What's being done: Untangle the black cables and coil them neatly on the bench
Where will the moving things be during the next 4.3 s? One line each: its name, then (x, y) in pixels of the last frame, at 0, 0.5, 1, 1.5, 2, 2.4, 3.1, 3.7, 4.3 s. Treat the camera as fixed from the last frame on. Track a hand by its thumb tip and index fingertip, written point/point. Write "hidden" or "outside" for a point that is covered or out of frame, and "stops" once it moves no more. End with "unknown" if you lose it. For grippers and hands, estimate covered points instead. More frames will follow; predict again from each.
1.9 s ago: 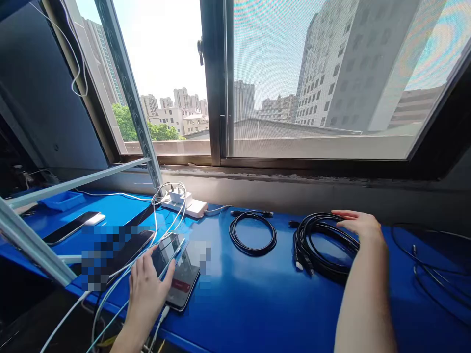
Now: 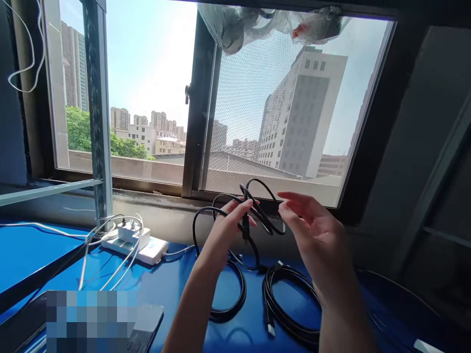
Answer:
black HDMI cable: (241, 222) (254, 245) (277, 224) (301, 230) (243, 218) (238, 209) (250, 207) (218, 226) (234, 220)
left hand: (252, 198)/(256, 205) (291, 226)/(285, 247) (221, 193)/(223, 196) (264, 204)/(272, 218) (186, 180)/(199, 186) (175, 174)/(186, 176) (153, 183)/(171, 179) (214, 189)/(225, 194) (190, 187)/(211, 210)
right hand: (279, 202)/(272, 195) (272, 201)/(256, 216) (314, 197)/(300, 205) (269, 198)/(269, 226) (284, 210)/(274, 210) (296, 199)/(292, 208) (376, 214)/(357, 214) (250, 210)/(249, 214) (288, 207)/(282, 191)

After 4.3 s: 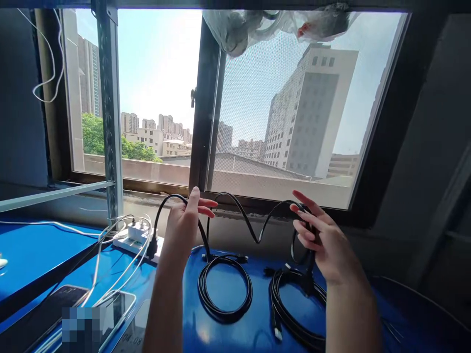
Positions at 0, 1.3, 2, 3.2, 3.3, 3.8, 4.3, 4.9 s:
black HDMI cable: (239, 221) (251, 244) (287, 244) (256, 211) (262, 212) (270, 221) (265, 232) (245, 213)
left hand: (196, 189)/(216, 210) (249, 212)/(245, 238) (247, 233)/(243, 200) (239, 191)/(221, 216) (243, 191)/(226, 219) (265, 212)/(251, 230) (264, 214)/(251, 225) (221, 199)/(208, 217)
right hand: (293, 208)/(287, 192) (229, 220)/(238, 200) (264, 229)/(253, 216) (268, 197)/(268, 194) (274, 195)/(272, 199) (289, 206)/(280, 207) (280, 209)/(266, 205) (260, 198)/(255, 204)

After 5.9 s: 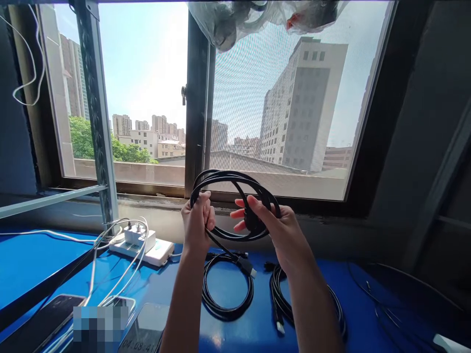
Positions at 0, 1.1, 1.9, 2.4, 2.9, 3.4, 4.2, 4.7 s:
black HDMI cable: (235, 207) (235, 204) (234, 211) (233, 228) (242, 233) (254, 235) (258, 208) (258, 210)
left hand: (208, 192)/(200, 215) (213, 194)/(203, 215) (222, 193)/(213, 213) (205, 199)/(203, 216) (217, 204)/(220, 215) (236, 205)/(232, 219) (229, 196)/(230, 216) (230, 197)/(229, 224)
right hand: (244, 194)/(231, 205) (247, 196)/(246, 204) (240, 203)/(232, 215) (261, 260)/(245, 200) (242, 231)/(238, 196) (245, 219)/(235, 200) (281, 186)/(273, 174) (279, 185)/(270, 181)

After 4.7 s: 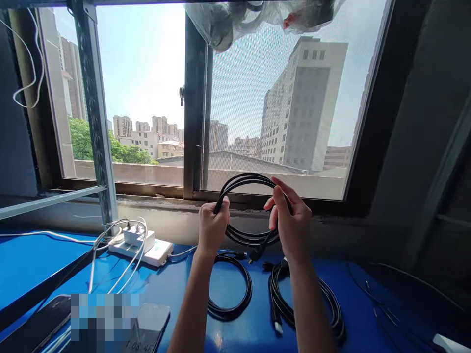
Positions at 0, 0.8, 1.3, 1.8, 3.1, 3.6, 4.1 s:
black HDMI cable: (250, 210) (247, 217) (228, 248) (222, 278) stops
black HDMI cable: (306, 302) (306, 302) (306, 302) (306, 302) (312, 288) (310, 271) (307, 244)
left hand: (226, 197)/(225, 224) (239, 194)/(227, 214) (219, 227)/(208, 243) unknown
right hand: (274, 185)/(266, 181) (264, 191)/(257, 188) (236, 226)/(236, 224) (229, 250)/(230, 248) (286, 210)/(279, 207) (272, 209)/(266, 209) (271, 203)/(262, 198)

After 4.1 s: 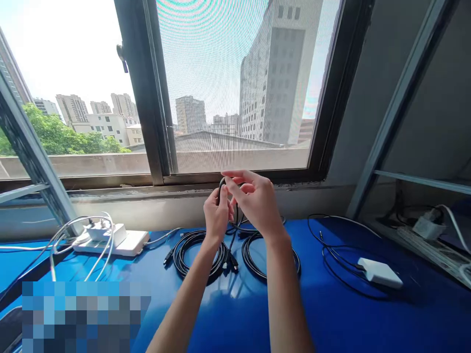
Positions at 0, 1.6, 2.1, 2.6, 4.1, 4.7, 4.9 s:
black HDMI cable: (231, 218) (203, 182) (206, 194) (198, 193) (175, 210) (175, 177) (165, 177)
right hand: (225, 181)/(217, 177) (210, 177)/(208, 171) (213, 178)/(210, 183) (209, 181)/(210, 196) (328, 137)/(299, 149) (197, 181)/(210, 159) (196, 180)/(209, 162)

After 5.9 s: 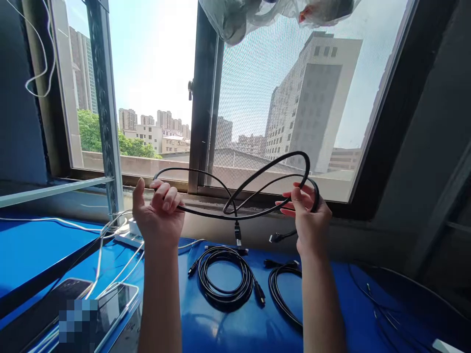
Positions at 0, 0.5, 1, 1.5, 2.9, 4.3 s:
black HDMI cable: (237, 191) (259, 207) (258, 214) (241, 196) (241, 211) (242, 223)
left hand: (138, 184)/(150, 191) (184, 184)/(189, 194) (212, 175)/(214, 204) (141, 179)/(162, 198) (165, 171)/(175, 184) (157, 178)/(171, 174)
right hand: (291, 185)/(289, 185) (317, 185)/(314, 184) (290, 189)/(286, 190) (315, 189)/(306, 191) (293, 193)/(287, 197) (314, 202)/(289, 208)

